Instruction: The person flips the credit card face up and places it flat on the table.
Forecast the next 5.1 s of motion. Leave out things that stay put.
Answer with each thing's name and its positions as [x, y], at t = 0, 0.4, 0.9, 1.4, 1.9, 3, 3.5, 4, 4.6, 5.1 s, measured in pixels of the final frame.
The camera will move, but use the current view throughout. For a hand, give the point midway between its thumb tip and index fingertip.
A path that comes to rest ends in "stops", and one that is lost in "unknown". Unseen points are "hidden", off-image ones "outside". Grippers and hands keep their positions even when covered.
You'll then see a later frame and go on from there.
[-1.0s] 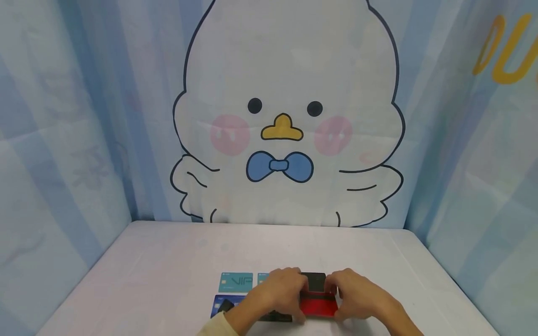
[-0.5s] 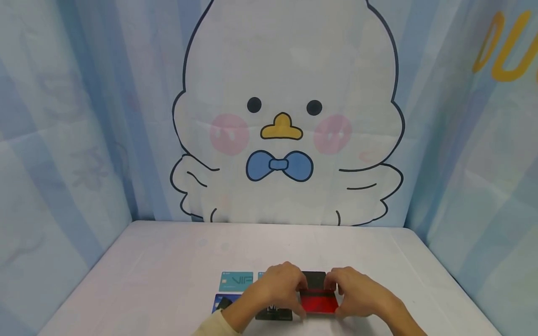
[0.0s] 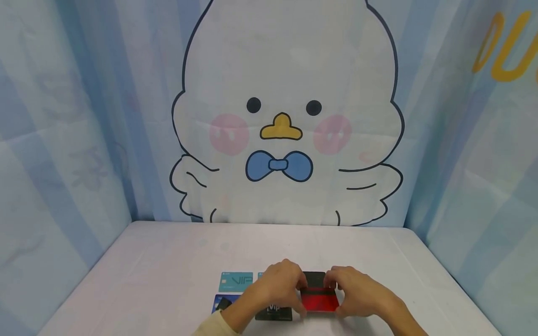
red VIP card: [319, 301] [322, 300] [323, 298] [323, 293] [321, 289] [317, 292] [315, 288] [315, 289] [316, 292] [317, 300]
left hand: [308, 299] [311, 299] [313, 299] [317, 294] [318, 289] [309, 291] [309, 295] [308, 294] [308, 294] [309, 301]
right hand: [331, 300] [328, 300] [323, 299] [318, 294] [317, 289] [319, 282] [321, 280] [323, 283] [328, 290] [329, 299]

